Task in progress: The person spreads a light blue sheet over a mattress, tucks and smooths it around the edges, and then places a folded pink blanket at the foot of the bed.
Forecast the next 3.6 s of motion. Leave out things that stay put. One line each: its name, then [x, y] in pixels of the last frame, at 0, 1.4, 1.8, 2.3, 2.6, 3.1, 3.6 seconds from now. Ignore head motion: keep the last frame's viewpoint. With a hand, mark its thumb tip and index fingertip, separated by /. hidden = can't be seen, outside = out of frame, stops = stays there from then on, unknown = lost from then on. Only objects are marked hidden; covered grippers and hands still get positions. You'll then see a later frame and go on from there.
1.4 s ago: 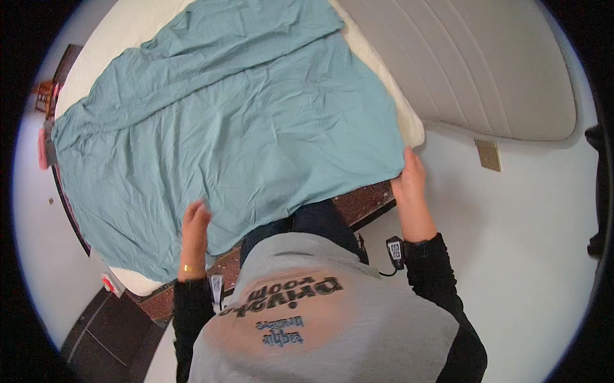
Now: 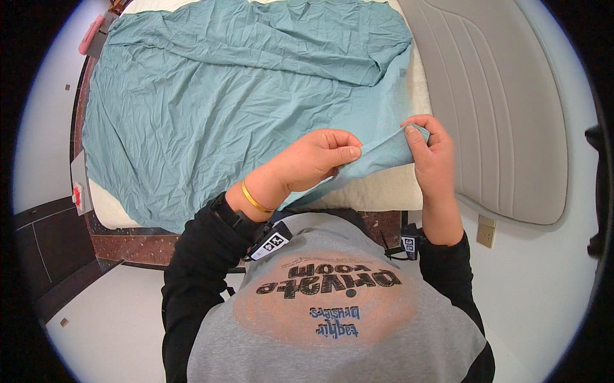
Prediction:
light blue bed sheet: [240, 101] [304, 112] [282, 108] [227, 109] [240, 110] hidden [221, 83]
left hand: [360, 152]/[362, 157] [262, 201]/[266, 195] [168, 210]/[162, 202] [183, 252]/[181, 243] [205, 277]/[202, 276] unknown
right hand: [408, 132]/[406, 129] [478, 234]/[477, 235] [483, 234]/[480, 231] [428, 238]/[434, 227] [413, 267]/[416, 265] unknown

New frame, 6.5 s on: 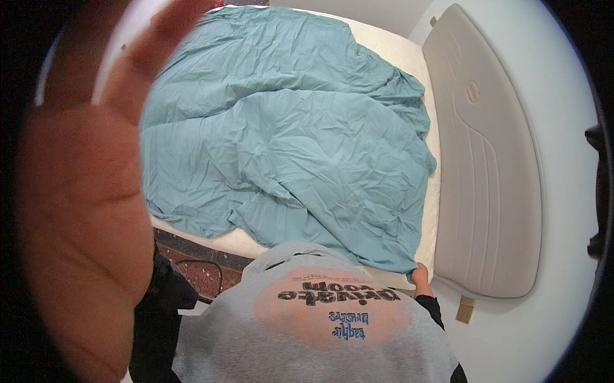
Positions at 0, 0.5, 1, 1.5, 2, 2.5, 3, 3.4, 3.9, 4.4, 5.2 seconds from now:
light blue bed sheet: [283, 129] [290, 129] [298, 135] [315, 151] [333, 169] [348, 164] [372, 166] [366, 161] [355, 167] [365, 175] [308, 154]
right hand: [414, 267]/[412, 266] [414, 268]/[413, 267] [414, 280]/[416, 277] [452, 291]/[450, 288] [415, 315]/[414, 311] [405, 278]/[408, 277] [406, 291]/[405, 291] [416, 294]/[418, 295] [416, 284]/[417, 286] [425, 284]/[427, 284] [403, 280]/[411, 276]

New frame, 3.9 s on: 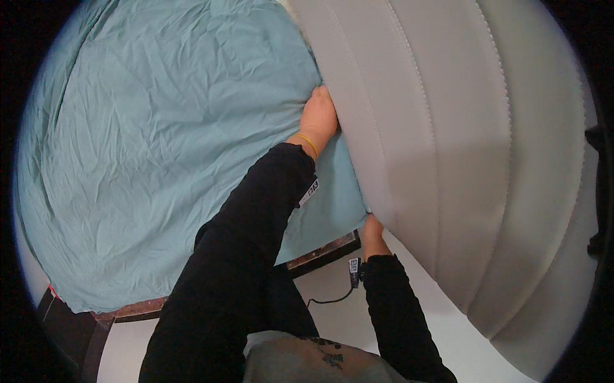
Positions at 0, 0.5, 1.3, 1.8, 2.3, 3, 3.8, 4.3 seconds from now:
light blue bed sheet: [153, 115] [169, 117] [115, 141] [86, 104] [86, 104] [86, 104] [28, 237] hidden
left hand: [336, 108]/[331, 94] [343, 202]/[358, 181] [215, 265]/[216, 245] [168, 308]/[166, 302] [142, 337]/[142, 332] [129, 362]/[128, 361] [64, 321]/[62, 316] [64, 306]/[59, 300]
right hand: [368, 206]/[371, 204] [376, 216]/[381, 212] [333, 225]/[346, 211] [285, 178]/[288, 176] [95, 254]/[96, 248] [77, 298]/[77, 294] [76, 297]/[73, 292] [72, 334]/[73, 333]

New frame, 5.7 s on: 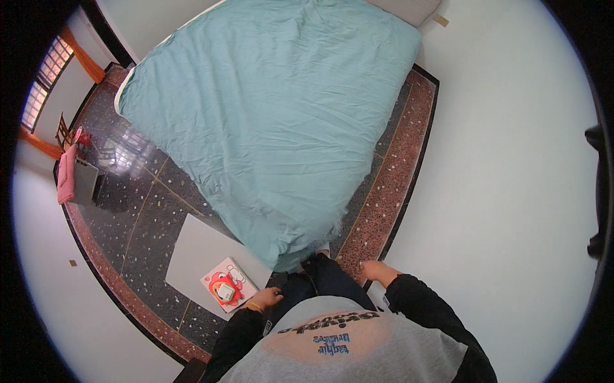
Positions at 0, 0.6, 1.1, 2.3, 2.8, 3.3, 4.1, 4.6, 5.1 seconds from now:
left hand: [282, 297]/[280, 291] [264, 342]/[260, 339] outside/[280, 382] [133, 327]/[137, 330] [75, 224]/[77, 224] [76, 199]/[77, 202] [117, 64]/[120, 63] [160, 25]/[164, 23] [191, 1]/[195, 1]
right hand: [363, 272]/[365, 270] [330, 244]/[333, 242] [293, 284]/[297, 281] [122, 242]/[125, 240] [155, 232]/[158, 233] [94, 121]/[96, 121] [135, 99]/[137, 102] [161, 60]/[162, 61] [201, 33]/[199, 35]

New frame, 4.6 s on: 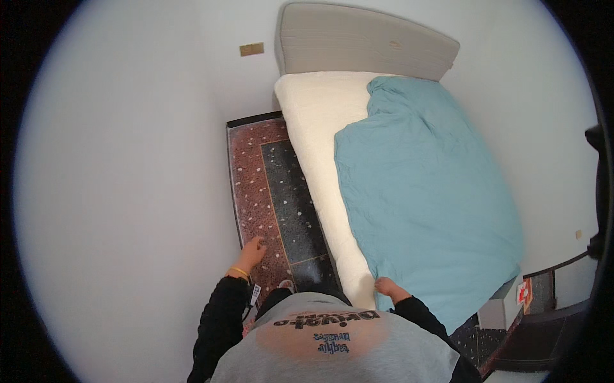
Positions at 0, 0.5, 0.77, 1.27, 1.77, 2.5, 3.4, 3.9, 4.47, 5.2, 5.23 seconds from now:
light blue bed sheet: [432, 187] [432, 187] [432, 187] [413, 120] [401, 88] [403, 94] [378, 94] [376, 107] [359, 108] [367, 103] [367, 103]
left hand: [266, 248]/[264, 239] [259, 161]/[259, 155] [230, 147]/[231, 144] [267, 106]/[269, 106] [366, 113]/[377, 126] [370, 137]/[372, 150] [298, 64]/[300, 69] [270, 83]/[268, 85] [258, 85]/[256, 86] [274, 76]/[277, 78] [273, 72]/[275, 74]
right hand: [375, 287]/[376, 286] [362, 211]/[362, 215] [334, 152]/[339, 147] [360, 140]/[362, 140] [356, 115]/[360, 111] [369, 111]/[373, 106] [350, 191]/[352, 197] [334, 206]/[337, 214] [312, 194]/[316, 197] [306, 143]/[301, 152] [308, 146]/[301, 154]

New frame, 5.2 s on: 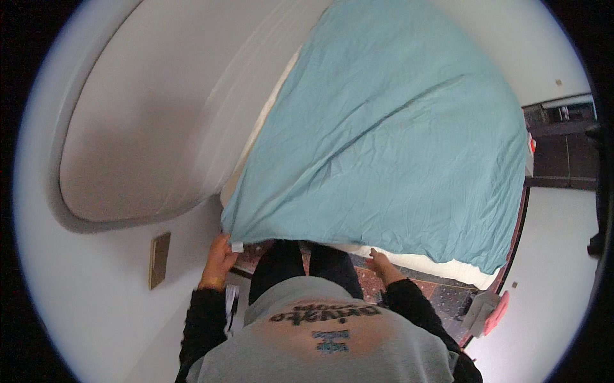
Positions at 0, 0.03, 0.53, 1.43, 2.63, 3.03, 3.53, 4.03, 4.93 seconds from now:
light blue bed sheet: [393, 134] [393, 133] [424, 119] [426, 128] [392, 139] [381, 138] [374, 141] [377, 142] [377, 148]
left hand: [235, 237]/[234, 228] [231, 241]/[231, 234] [117, 229]/[121, 219] [180, 230]/[172, 228] [218, 240]/[208, 236] [192, 235]/[192, 234] [202, 236]/[203, 238] [207, 226]/[205, 228] [231, 197]/[228, 197]
right hand: [373, 250]/[371, 255] [374, 247]/[369, 253] [403, 236]/[390, 244] [459, 265]/[461, 261] [454, 285]/[452, 288] [465, 288]/[467, 286] [456, 283]/[458, 279] [417, 282]/[420, 278] [405, 296]/[407, 294]

